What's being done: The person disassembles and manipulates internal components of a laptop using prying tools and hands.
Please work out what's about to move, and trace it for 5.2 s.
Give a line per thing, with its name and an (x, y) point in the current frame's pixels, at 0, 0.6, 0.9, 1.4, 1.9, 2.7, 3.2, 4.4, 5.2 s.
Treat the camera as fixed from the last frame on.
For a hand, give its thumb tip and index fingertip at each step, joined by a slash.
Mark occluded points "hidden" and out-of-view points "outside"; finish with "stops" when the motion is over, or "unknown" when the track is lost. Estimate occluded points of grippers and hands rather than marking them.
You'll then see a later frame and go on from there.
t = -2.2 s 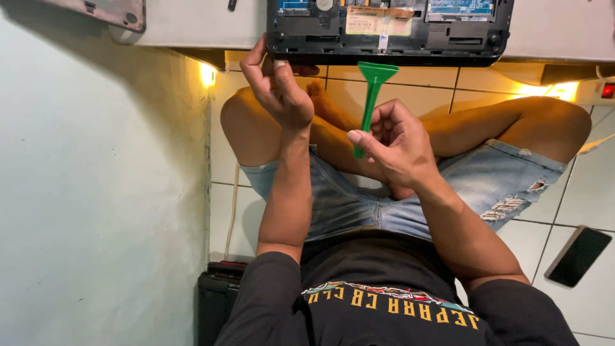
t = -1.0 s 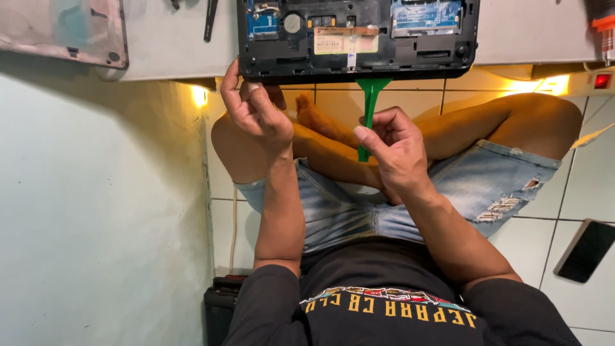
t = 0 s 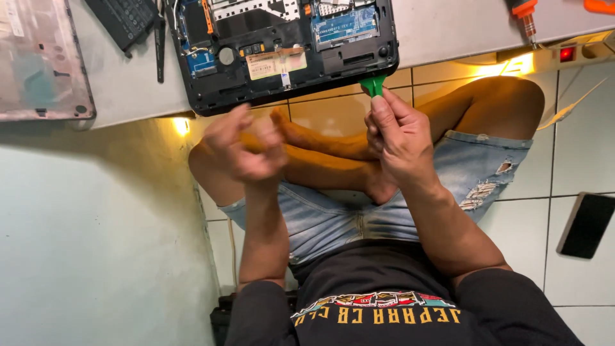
black laptop with exposed internals: (283, 46) (291, 32) (295, 29) (299, 32) (312, 32) (319, 24) (296, 39) (296, 27) (301, 7)
green plastic pry tool: (376, 94) (379, 91) (378, 96) (378, 123) (396, 124) (408, 143) (386, 132) (395, 83) (410, 39)
left hand: (276, 135)/(240, 107) (359, 78)/(352, 44) (367, 88)/(355, 38) (356, 116)/(357, 63) (358, 121)/(360, 72) (351, 102)/(350, 62) (340, 87)/(327, 66) (356, 60)/(351, 68) (390, 35)/outside
right hand: (377, 98)/(368, 82) (379, 101)/(371, 98) (382, 108)/(366, 104) (388, 133)/(378, 127) (404, 133)/(410, 153) (400, 141)/(397, 139) (380, 125)/(376, 125) (392, 64)/(396, 61) (414, 49)/(407, 41)

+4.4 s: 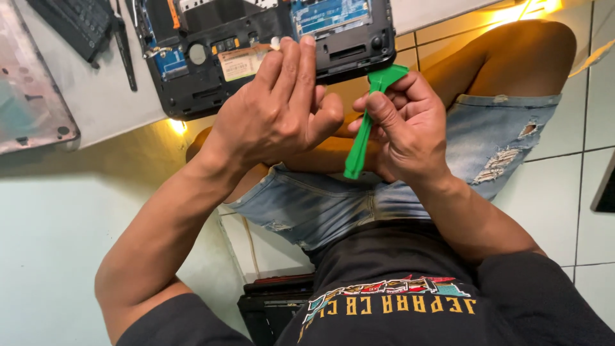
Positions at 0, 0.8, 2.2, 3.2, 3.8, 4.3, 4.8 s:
black laptop with exposed internals: (261, 40) (277, 13) (289, 38) (282, 36) (277, 37) (277, 41) (286, 37)
green plastic pry tool: (370, 117) (397, 71) (387, 139) (395, 121) (391, 113) (392, 58) (381, 89)
left hand: (325, 92)/(319, 98) (373, 67)/(350, 12) (348, 134)/(336, 81) (342, 134)/(334, 86) (344, 133)/(336, 90) (344, 144)/(333, 100) (345, 142)/(330, 96)
right hand: (369, 98)/(378, 90) (398, 85)/(394, 71) (383, 134)/(362, 113) (396, 116)/(383, 95) (391, 98)/(373, 81) (394, 71)/(389, 39) (385, 104)/(385, 93)

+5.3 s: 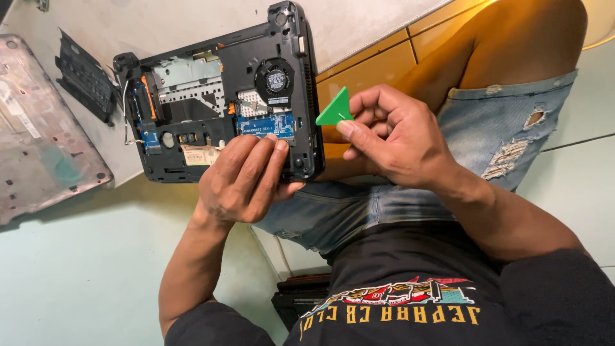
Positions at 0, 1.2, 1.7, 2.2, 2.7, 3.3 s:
black laptop with exposed internals: (223, 104) (211, 108) (198, 113) (196, 108) stops
green plastic pry tool: (338, 111) (356, 89) (361, 91) (375, 96) (381, 93) (343, 122)
left hand: (301, 187)/(283, 147) (300, 182)/(283, 148) (285, 178)/(279, 151) (266, 178)/(271, 150) (255, 177)/(262, 149) (259, 179)/(259, 147)
right hand: (341, 130)/(345, 115) (347, 104)/(362, 93) (348, 102)/(344, 67) (331, 114)/(329, 57) (332, 112)/(333, 55) (306, 142)/(287, 84)

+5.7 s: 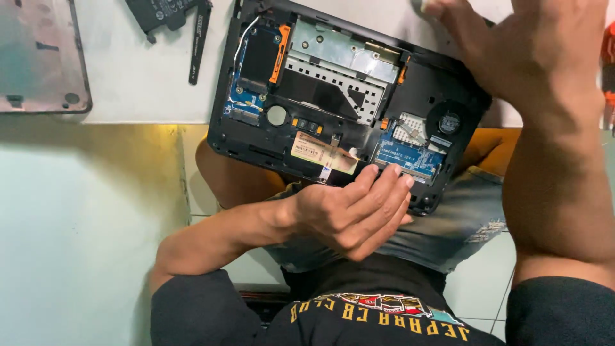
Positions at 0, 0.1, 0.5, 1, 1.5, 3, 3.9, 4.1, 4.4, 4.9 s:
black laptop with exposed internals: (344, 104) (347, 104) (358, 108) (355, 103) (355, 94) (339, 107) (337, 99) (336, 97) (338, 96) (344, 96)
left hand: (411, 220)/(409, 191) (412, 220)/(408, 197) (409, 229)/(408, 203) (412, 231)/(404, 212) (273, 72)/(253, 12) (243, 24)/outside (222, 14)/outside (220, 12)/outside outside (244, 32)/outside

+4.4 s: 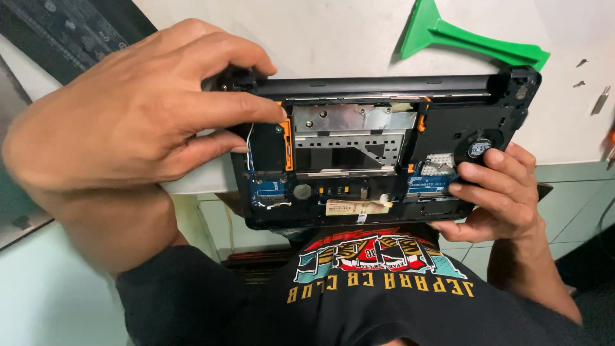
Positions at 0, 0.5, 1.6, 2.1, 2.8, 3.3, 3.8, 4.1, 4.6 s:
black laptop with exposed internals: (375, 152) (383, 153) (385, 166) (399, 160) (401, 173) (393, 172) (362, 192) (372, 187) (380, 180)
thin white and black antenna wires: (250, 159) (250, 159) (250, 159) (250, 159) (250, 159) (250, 159) (250, 159) (250, 159) (364, 146)
left hand: (244, 137)/(277, 113) (268, 147)/(277, 86) (289, 165)/(300, 116) unknown
right hand: (434, 225)/(456, 187) (433, 221)/(492, 165) (435, 196)/(481, 180) (438, 217)/(475, 187) (444, 217)/(488, 194) (447, 229)/(495, 212) (408, 247)/(443, 222) (309, 208)/(318, 186) (418, 166)/(418, 164)

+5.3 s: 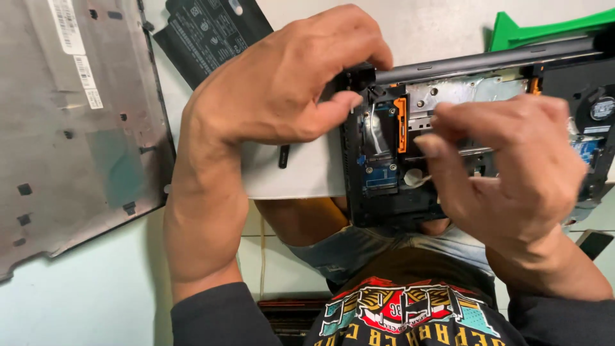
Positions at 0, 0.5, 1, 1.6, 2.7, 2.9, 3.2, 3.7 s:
thin white and black antenna wires: (377, 135) (377, 135) (441, 43) (437, 44) (447, 58) (448, 56) (449, 55) (449, 50)
left hand: (347, 99)/(380, 75) (334, 76)/(351, 66) (321, 62)/(344, 66) (316, 70)/(339, 65) (326, 90)/(333, 66) (322, 85)/(333, 65) (324, 86)/(333, 63) (331, 85)/(340, 60)
right hand: (426, 131)/(444, 118) (393, 205)/(378, 153) (466, 22)/(468, 9) outside (481, 14)/outside (480, 9)/outside (482, 7)/outside (481, 2)/outside

